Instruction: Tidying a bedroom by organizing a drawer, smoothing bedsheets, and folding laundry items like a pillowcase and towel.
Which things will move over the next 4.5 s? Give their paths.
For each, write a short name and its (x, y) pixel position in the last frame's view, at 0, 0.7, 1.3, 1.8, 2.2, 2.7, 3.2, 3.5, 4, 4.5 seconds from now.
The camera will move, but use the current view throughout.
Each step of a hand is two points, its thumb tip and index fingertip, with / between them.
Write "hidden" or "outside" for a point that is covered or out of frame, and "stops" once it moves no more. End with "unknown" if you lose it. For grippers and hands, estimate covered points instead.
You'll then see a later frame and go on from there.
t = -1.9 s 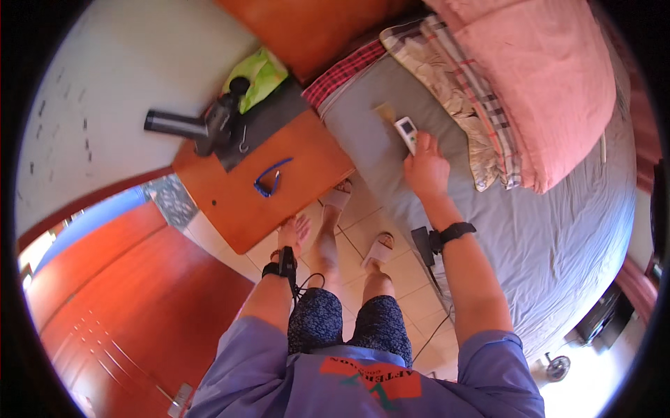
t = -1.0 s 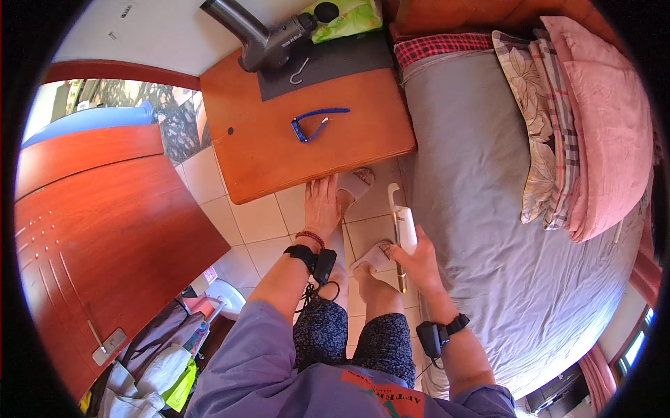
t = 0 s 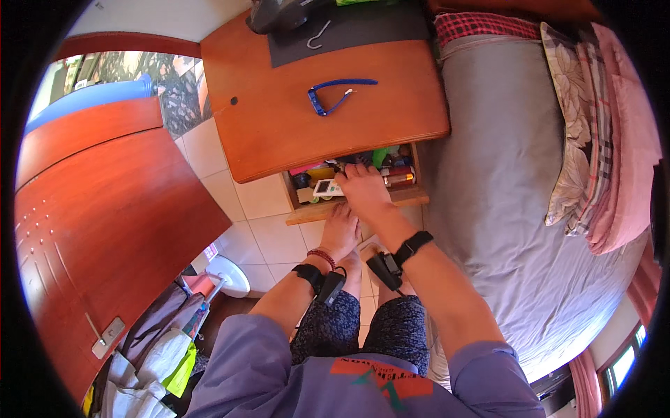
white remote control with wooden back scratcher: (337, 187) (351, 164) (351, 164) (351, 164) hidden hidden hidden hidden hidden hidden
blue-framed glasses: (332, 95) (332, 97) (389, 166) hidden hidden hidden hidden hidden hidden hidden
grey bedsheet: (523, 266) (523, 266) (523, 266) (523, 266) (523, 266) (523, 266) (570, 303) (578, 309) (552, 266) (552, 266)
left hand: (355, 225)/(357, 206) (321, 119)/(322, 98) (386, 181)/(385, 164) (360, 213)/(363, 196) (355, 201)/(361, 190) (486, 51)/(474, 31) (441, 25)/(418, 17) (487, 38)/(495, 18) unknown
right hand: (351, 190)/(344, 179) (378, 201)/(378, 181) (396, 234)/(398, 221) (390, 204)/(389, 196) (379, 160)/(379, 146) (439, 207)/(439, 200) (466, 216)/(506, 194) (464, 222)/(496, 197) (561, 276)/(557, 262) (608, 269)/(610, 269)

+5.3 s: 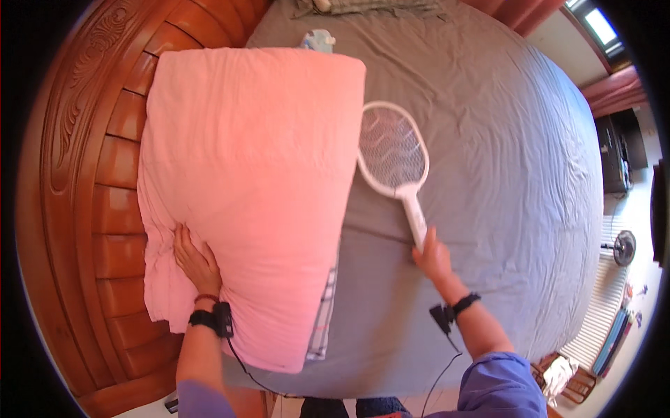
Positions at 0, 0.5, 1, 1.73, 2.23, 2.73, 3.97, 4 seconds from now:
white electric fly swatter: (401, 176) (396, 380) (347, 398) (294, 392) outside (217, 409) hidden hidden
stack of folded bedding with pink top: (251, 199) (251, 199) (251, 199) (251, 199) (251, 199) (251, 199) (250, 215) (253, 216)
left hand: (204, 243)/(186, 225) (219, 277)/(200, 262) (220, 348)/(201, 342) (206, 343)/(204, 345) (265, 408)/(255, 398) (236, 399)/(232, 396) (243, 317)/(262, 306) (243, 317)/(262, 304)
right hand: (416, 250)/(431, 234) (450, 388)/(452, 381) (414, 404)/(417, 400) (360, 407)/(367, 402) (288, 403)/(282, 396) (286, 399)/(277, 392) (377, 370)/(381, 364) (376, 370)/(380, 363)

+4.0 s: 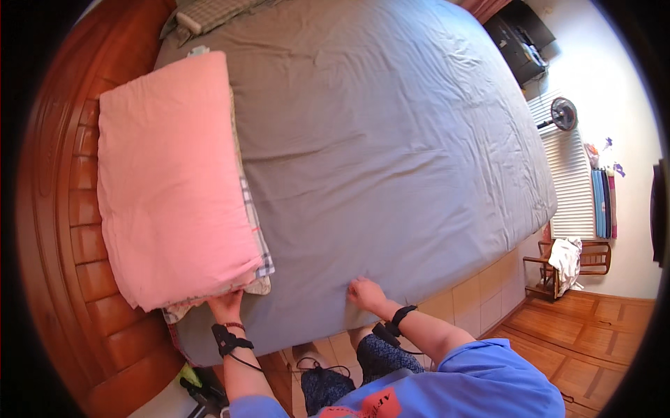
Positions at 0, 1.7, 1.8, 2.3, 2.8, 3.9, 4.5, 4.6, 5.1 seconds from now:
stack of folded bedding with pink top: (180, 188) hidden hidden (192, 198) (200, 173) stops
grey bedsheet: (377, 157) (377, 157) (377, 157) (377, 157) (377, 157) (482, 160) (502, 157) (513, 163) (514, 156)
right hand: (349, 299)/(350, 291) (156, 308)/(148, 293) (194, 282)/(188, 265) (272, 326)/(274, 323) (366, 328)/(364, 319) (506, 308)/(506, 305) (545, 222)/(541, 225) (545, 217)/(541, 221) (530, 205)/(528, 207)

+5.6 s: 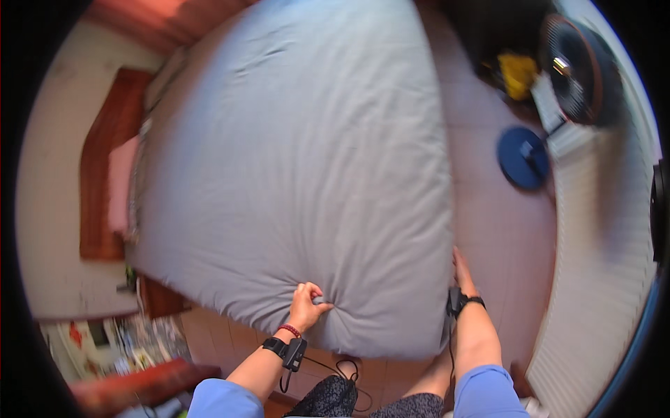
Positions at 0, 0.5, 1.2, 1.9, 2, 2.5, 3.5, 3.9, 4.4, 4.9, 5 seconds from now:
grey bedsheet: (298, 178) (304, 178) (309, 193) (332, 209) (327, 215) (337, 227) (304, 218) (324, 186) (314, 122) (264, 131) (269, 119)
left hand: (330, 306)/(318, 295) (362, 313)/(343, 296) (367, 324)/(346, 314) (331, 342)/(318, 347) (329, 346)/(335, 346) (356, 346)/(357, 346) (273, 307)/(257, 312) (388, 244)/(363, 234) (416, 208)/(390, 194) (377, 126)/(366, 131) (452, 80)/(444, 72)
right hand: (453, 247)/(452, 249) (483, 235)/(482, 236) (492, 325)/(489, 309) (538, 300)/(538, 287) (537, 310)/(536, 295) (545, 343)/(540, 318) (570, 325)/(573, 320) (534, 315)/(532, 315) (540, 249)/(537, 249) (415, 135)/(410, 136) (400, 90)/(394, 90)

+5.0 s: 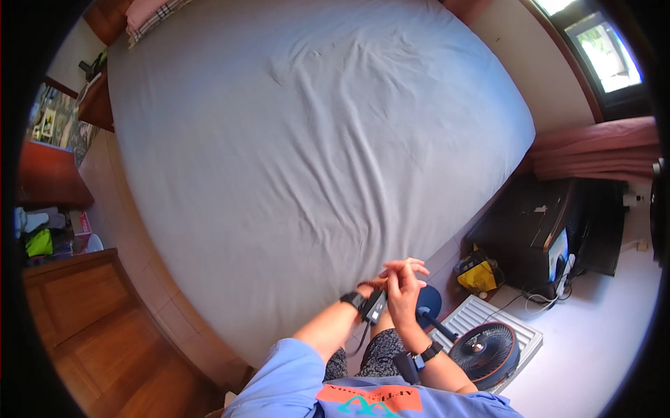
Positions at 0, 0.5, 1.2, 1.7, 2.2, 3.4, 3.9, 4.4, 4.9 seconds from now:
grey bedsheet: (309, 152) (391, 123) (443, 90) (475, 82) (455, 68) (464, 70) (490, 72) (448, 92) (421, 117)
left hand: (419, 286)/(425, 274) (276, 200)/(261, 208) (350, 149)/(322, 146) (475, 101)/(465, 89) (469, 103)/(457, 89) (515, 106)/(510, 100) (508, 99)/(502, 92) (491, 117)/(485, 103) (510, 164)/(504, 153)
right hand: (390, 272)/(388, 267) (374, 216)/(369, 201) (441, 210)/(441, 189) (520, 130)/(527, 124) (528, 158)/(526, 162) (504, 131)/(500, 135) (533, 125)/(528, 128) (526, 137)/(527, 143) (521, 134)/(521, 135)

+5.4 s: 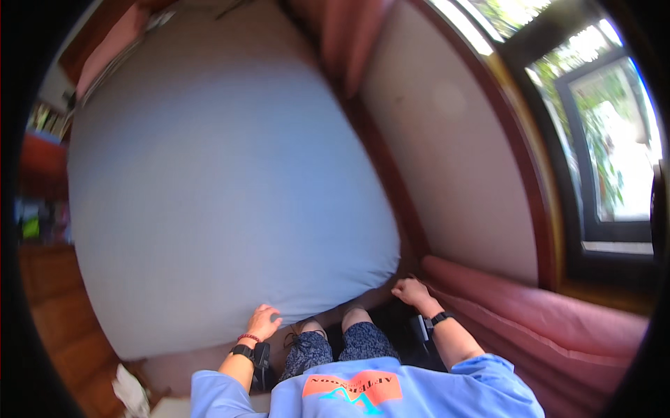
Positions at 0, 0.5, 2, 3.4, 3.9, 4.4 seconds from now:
pink curtain: (345, 42) (345, 42) outside outside outside outside
left hand: (281, 323)/(280, 316) (272, 303)/(270, 297) (366, 310)/(364, 313) (266, 202)/(262, 206) (269, 100)/(266, 104) (265, 36)/(262, 40)
right hand: (394, 291)/(397, 285) (433, 273)/(441, 258) unknown

